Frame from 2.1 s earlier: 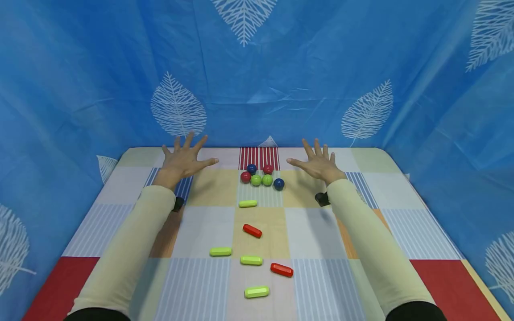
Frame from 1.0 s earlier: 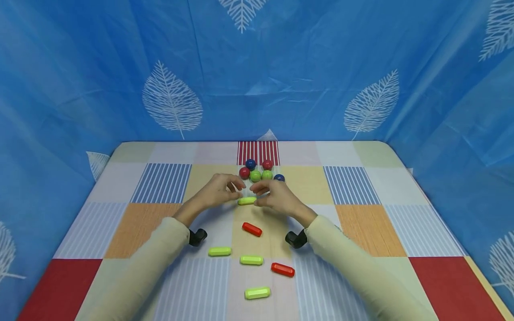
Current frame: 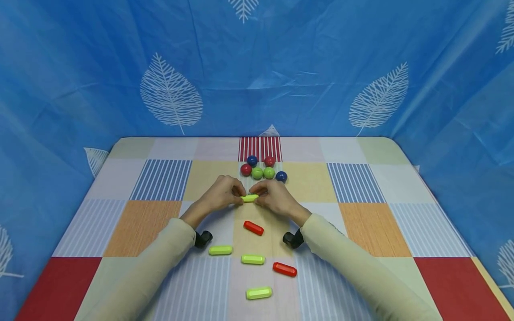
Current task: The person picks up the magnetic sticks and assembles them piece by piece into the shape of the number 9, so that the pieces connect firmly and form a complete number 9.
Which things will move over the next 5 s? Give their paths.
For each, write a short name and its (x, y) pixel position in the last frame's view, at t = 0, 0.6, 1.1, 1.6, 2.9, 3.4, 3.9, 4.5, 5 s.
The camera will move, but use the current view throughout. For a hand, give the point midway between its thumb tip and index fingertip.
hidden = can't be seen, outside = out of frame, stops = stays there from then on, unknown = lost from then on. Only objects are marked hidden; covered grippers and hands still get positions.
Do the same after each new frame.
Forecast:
lime green magnetic stick: (250, 198) (259, 198) stops
blue magnetic ball: (281, 177) (281, 177) (281, 177) (281, 177) (280, 177) (284, 180) (285, 186) (281, 192) (279, 195)
left hand: (246, 200) (256, 198) stops
right hand: (254, 197) (264, 196) (266, 199) (266, 199) (281, 175) (284, 179) (285, 185) (281, 191) (278, 195)

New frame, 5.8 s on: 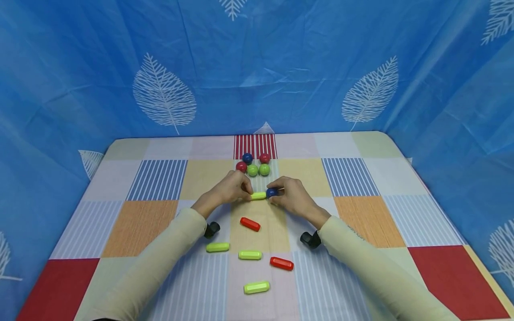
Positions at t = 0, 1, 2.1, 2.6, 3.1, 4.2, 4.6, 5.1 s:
red magnetic ball: (241, 167) (241, 167) (241, 167) (239, 170) (232, 176) (234, 191) (239, 192) (239, 192)
left hand: (254, 198) (254, 195) (243, 165) (242, 169) (233, 175) (236, 190) (241, 192) (241, 192)

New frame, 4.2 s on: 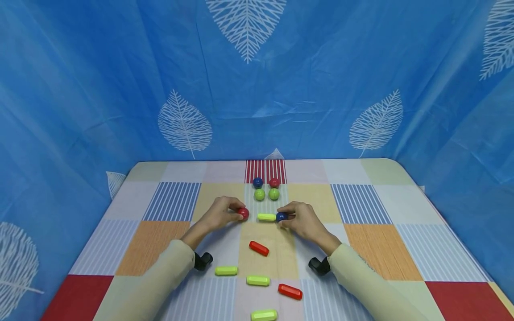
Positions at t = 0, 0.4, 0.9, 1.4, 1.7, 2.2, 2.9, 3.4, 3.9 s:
left hand: (246, 213) (250, 216) (250, 216) (254, 217) (254, 218) (254, 217) (256, 224) (264, 252) (262, 252)

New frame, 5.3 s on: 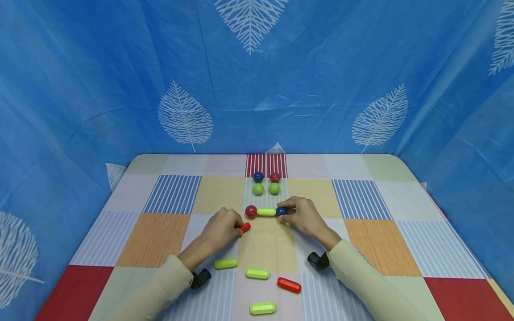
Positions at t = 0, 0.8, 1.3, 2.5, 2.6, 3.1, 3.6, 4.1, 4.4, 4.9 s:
left hand: (244, 234) (245, 233) (246, 229) (252, 226) (253, 227) (252, 227) (254, 210) stops

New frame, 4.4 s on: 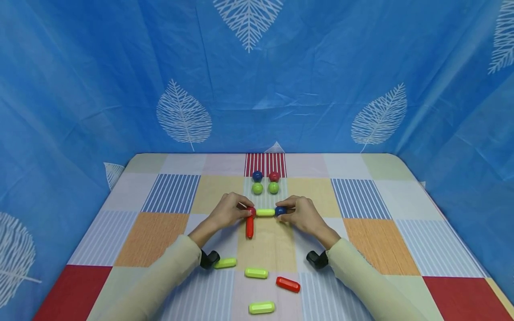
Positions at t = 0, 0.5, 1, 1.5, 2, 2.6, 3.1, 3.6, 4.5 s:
blue magnetic ball: (257, 176) (257, 176) (257, 176) (257, 175) (255, 176) (236, 186) (225, 208) (227, 224) (246, 243)
left hand: (254, 211) (254, 210) (257, 176) (264, 172) (259, 176) (239, 185) (228, 207) (230, 226) (249, 248)

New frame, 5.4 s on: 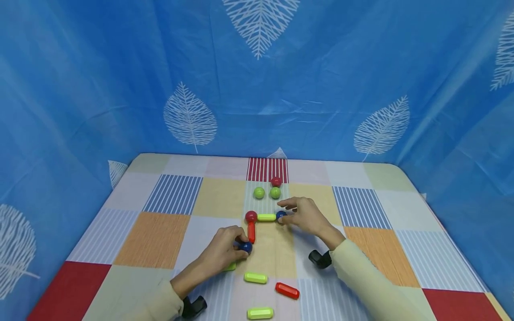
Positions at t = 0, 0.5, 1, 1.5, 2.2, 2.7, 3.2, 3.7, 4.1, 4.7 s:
right hand: (280, 212) (254, 211) (251, 215) (251, 215) (254, 212) (278, 219) stops

